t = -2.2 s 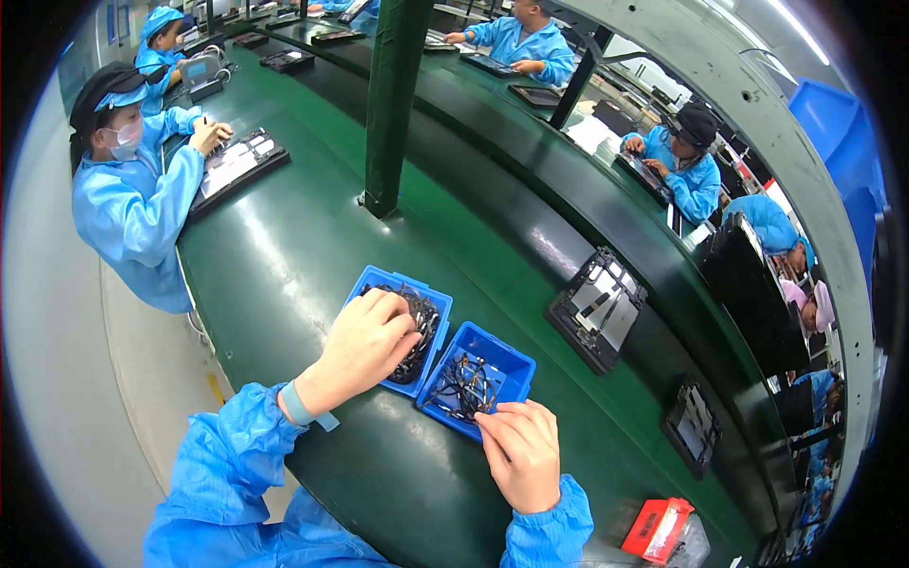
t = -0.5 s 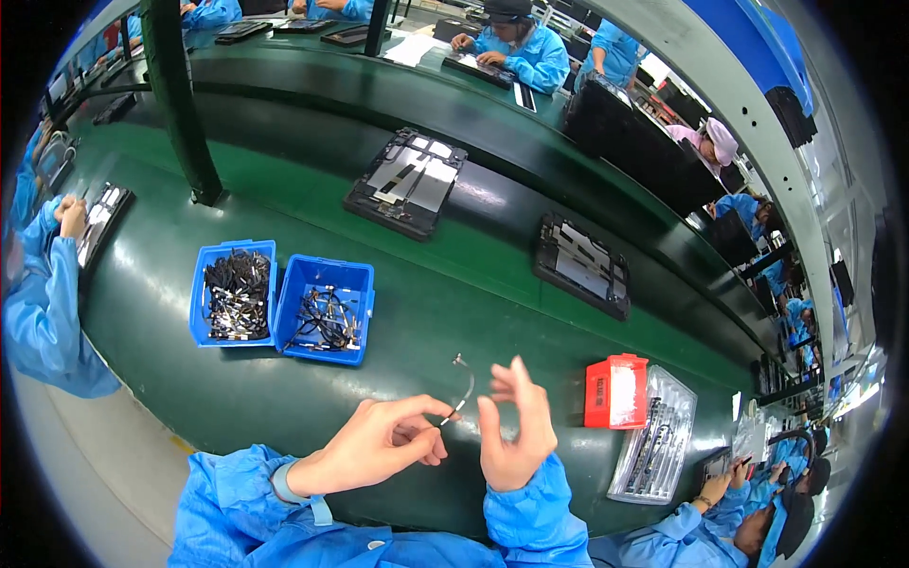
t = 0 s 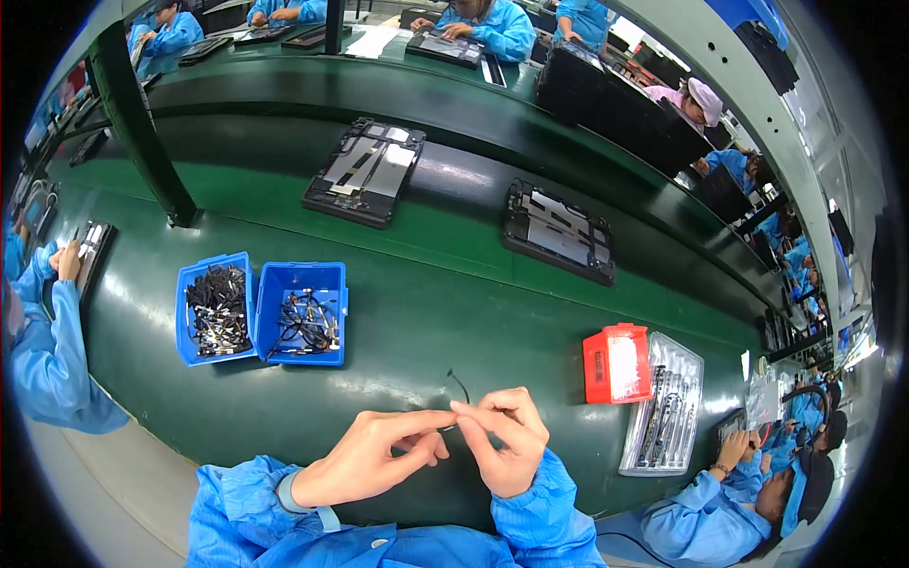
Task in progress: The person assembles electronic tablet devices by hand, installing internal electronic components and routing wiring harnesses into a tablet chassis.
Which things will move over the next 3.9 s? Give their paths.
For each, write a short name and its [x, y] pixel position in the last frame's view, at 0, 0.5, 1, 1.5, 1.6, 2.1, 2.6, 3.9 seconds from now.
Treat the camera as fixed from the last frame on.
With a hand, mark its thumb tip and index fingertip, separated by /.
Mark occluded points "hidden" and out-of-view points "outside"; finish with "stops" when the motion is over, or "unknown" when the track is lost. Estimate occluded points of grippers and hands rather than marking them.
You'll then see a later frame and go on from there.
thin black flex cable: [463, 395] [454, 430] [463, 407] [469, 415] [479, 417] [477, 421] [458, 420] [418, 438]
open black tablet chassis: [560, 231] [560, 231] [560, 231] [560, 231] [511, 214] [529, 206] [446, 183] [452, 407]
left hand: [429, 444]/[457, 411] [448, 439]/[457, 424] [432, 444]/[442, 433] [431, 447]/[441, 437] [435, 457]/[444, 444] [441, 456]/[454, 444] [424, 453]/[433, 445] [397, 470]/[403, 460]
right hand: [456, 422]/[457, 401] [453, 437]/[459, 412] [641, 362]/[643, 354] [589, 265]/[608, 258] [561, 248]/[592, 246] [592, 221]/[609, 235] [490, 207]/[522, 199] [487, 322]/[468, 297]

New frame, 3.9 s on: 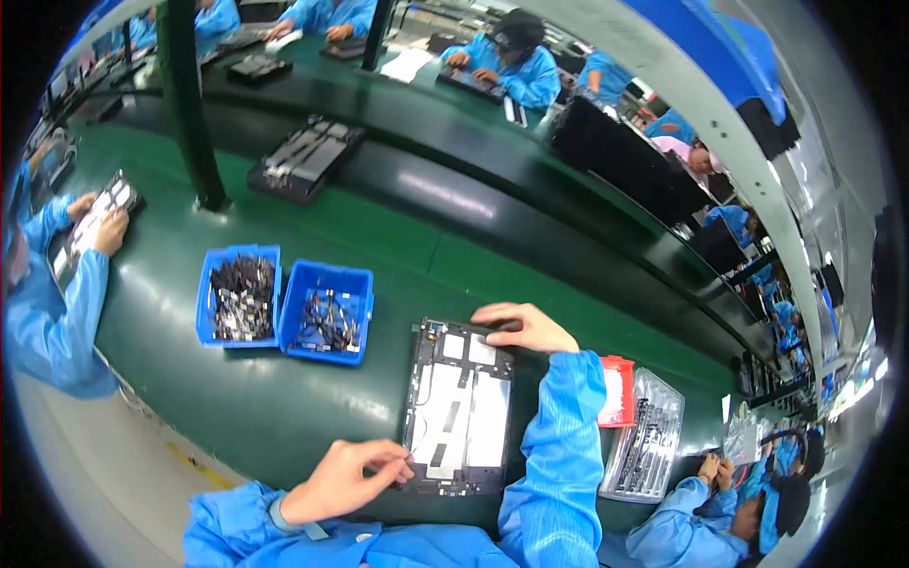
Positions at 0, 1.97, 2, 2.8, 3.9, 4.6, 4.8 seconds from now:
thin black flex cable: [422, 437] [422, 408] [423, 408] [427, 398] stops
left hand: [400, 465]/[405, 457] [407, 447]/[414, 427] [410, 449]/[416, 429] [420, 446]/[421, 430] stops
right hand: [490, 342]/[474, 317] [428, 400]/[429, 389] [428, 400]/[429, 389] [432, 391]/[433, 383] [434, 383]/[436, 374] stops

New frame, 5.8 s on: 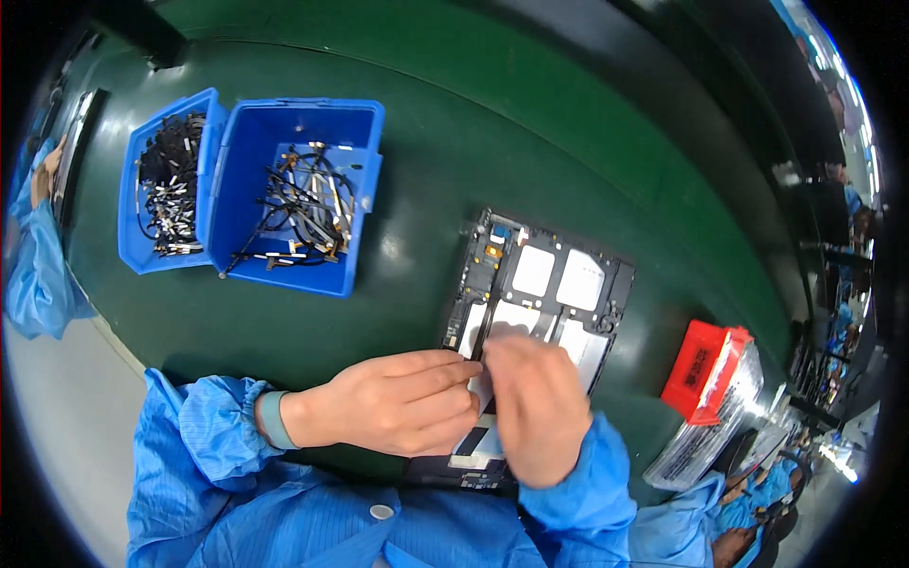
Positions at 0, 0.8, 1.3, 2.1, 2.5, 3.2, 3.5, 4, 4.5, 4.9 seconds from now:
open black tablet chassis: [525, 348] [540, 308] [609, 79] [519, 24] stops
thin black flex cable: hidden hidden hidden hidden [303, 205] [353, 218] [384, 417] [458, 510] [451, 452] [469, 423]
left hand: [461, 415]/[459, 397] [334, 271]/[332, 252] [371, 186]/[366, 180] [216, 235]/[212, 207] [203, 280]/[200, 263] [239, 324]/[242, 301] [343, 407]/[378, 383] [486, 481]/[513, 463] [491, 431]/[501, 393] [496, 413]/[485, 399]
right hand: [497, 367]/[503, 335] [487, 443]/[494, 367] [594, 141]/[607, 116] [360, 174]/[350, 161] [331, 209]/[295, 184] [340, 269]/[341, 233] [387, 433]/[408, 390] [501, 479]/[504, 480] [579, 363]/[584, 362] [594, 361]/[602, 349]

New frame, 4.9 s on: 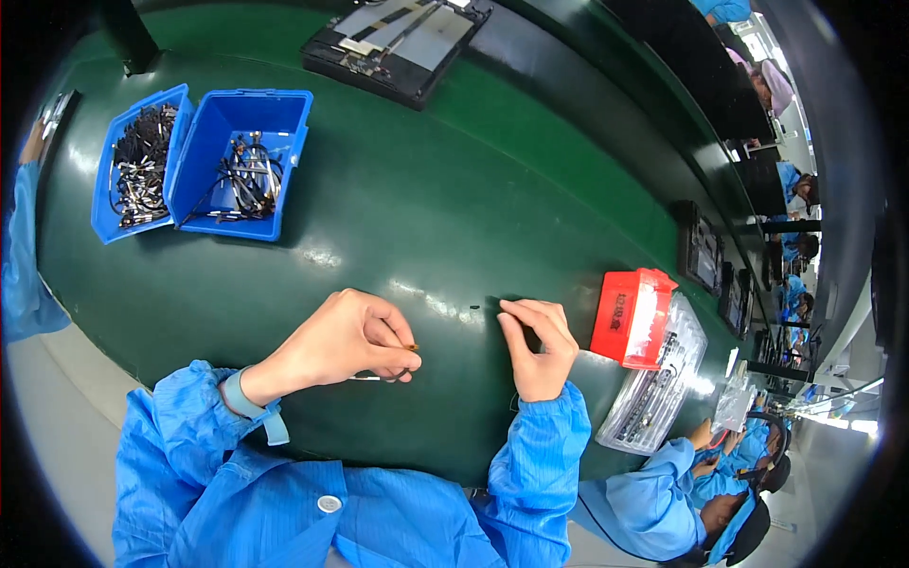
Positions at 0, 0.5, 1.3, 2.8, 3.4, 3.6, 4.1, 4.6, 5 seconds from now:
thin black flex cable: [391, 376] [401, 368] [401, 377] [444, 341] [423, 323] [427, 328] [449, 331] [458, 327] [435, 345]
open black tablet chassis: [699, 248] [699, 248] [699, 248] [699, 248] [699, 248] [699, 248] [699, 248] [699, 248] [671, 197]
left hand: [415, 363]/[404, 353] [418, 358]/[419, 352] [422, 359]/[424, 352] [411, 362]/[438, 343] [418, 357]/[427, 351] [420, 361]/[425, 350] [416, 363]/[427, 355] [420, 362]/[428, 355] [407, 379]/[410, 371]
right hand: [508, 315]/[512, 301] [472, 320]/[476, 310] [436, 356]/[432, 343] [437, 354]/[446, 328] [435, 355]/[438, 339] [432, 355]/[435, 339] [649, 339]/[658, 328] [688, 254]/[700, 247] [670, 232]/[693, 242]

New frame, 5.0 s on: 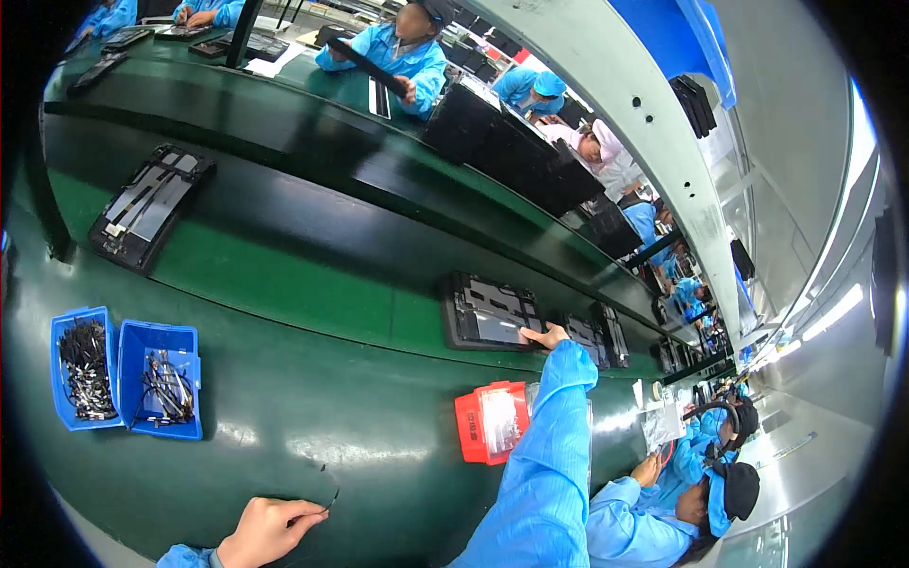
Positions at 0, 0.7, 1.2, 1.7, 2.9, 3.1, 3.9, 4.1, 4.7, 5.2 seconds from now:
thin black flex cable: [335, 491] [279, 483] [298, 473] [311, 440] [300, 452] [302, 454] [307, 447] [304, 445] [306, 432] [307, 430]
open black tablet chassis: [493, 312] [372, 413] [332, 454] stops
left hand: [324, 520]/[324, 514] [269, 505]/[269, 492] [289, 516]/[288, 507] [319, 557]/[292, 509] [271, 488]/[273, 463] [276, 490]/[279, 462] [276, 487]/[274, 468] [297, 497]/[293, 476] [319, 499]/[305, 477] [324, 501]/[307, 478]
right hand: [518, 330]/[546, 324] [422, 342]/[413, 338] [335, 495]/[298, 480] [320, 442]/[315, 432] [307, 453]/[304, 446] [309, 455]/[305, 447] [319, 441]/[316, 427] [316, 440]/[314, 429] [314, 426]/[316, 419] [314, 418]/[320, 412]

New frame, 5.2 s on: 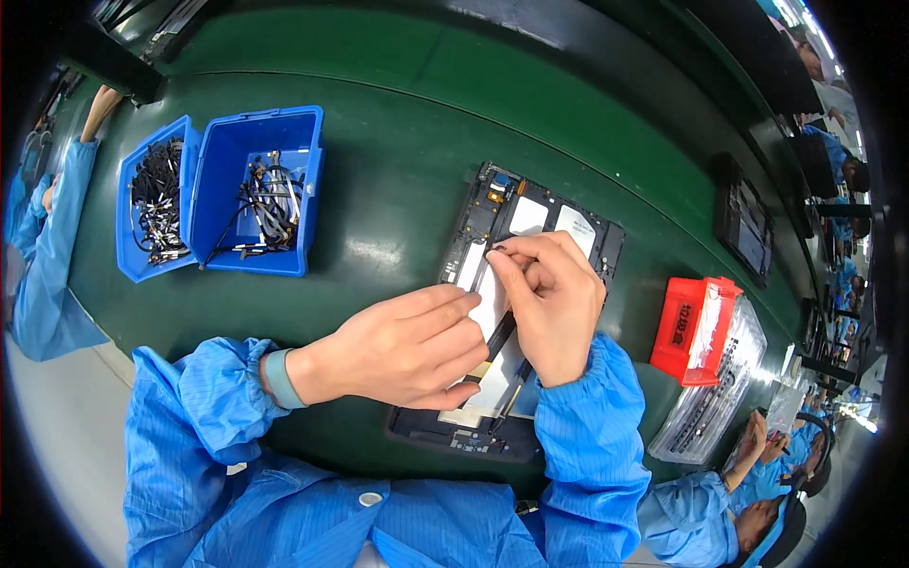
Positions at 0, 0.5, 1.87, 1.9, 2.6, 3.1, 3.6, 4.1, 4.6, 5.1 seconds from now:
open black tablet chassis: [511, 312] [511, 312] [511, 312] [511, 312] [503, 320] [529, 178] [502, 6] stops
thin black flex cable: hidden hidden hidden hidden hidden hidden hidden hidden [271, 189] [299, 308]
left hand: [471, 381]/[460, 345] [474, 378]/[466, 342] [471, 387]/[462, 341] [471, 388]/[462, 340] [434, 369]/[430, 325] [378, 353]/[391, 335] [284, 198]/[284, 188] [232, 210]/[226, 201] [187, 285]/[193, 256] [320, 370]/[317, 364]
right hand: [496, 258]/[508, 251] [495, 251]/[506, 244] [499, 300]/[497, 258] [502, 292]/[501, 252] [470, 457]/[482, 396] [511, 312]/[561, 251] [478, 130]/[467, 108] [336, 162]/[333, 159] [335, 168]/[337, 168] [335, 181]/[333, 179]

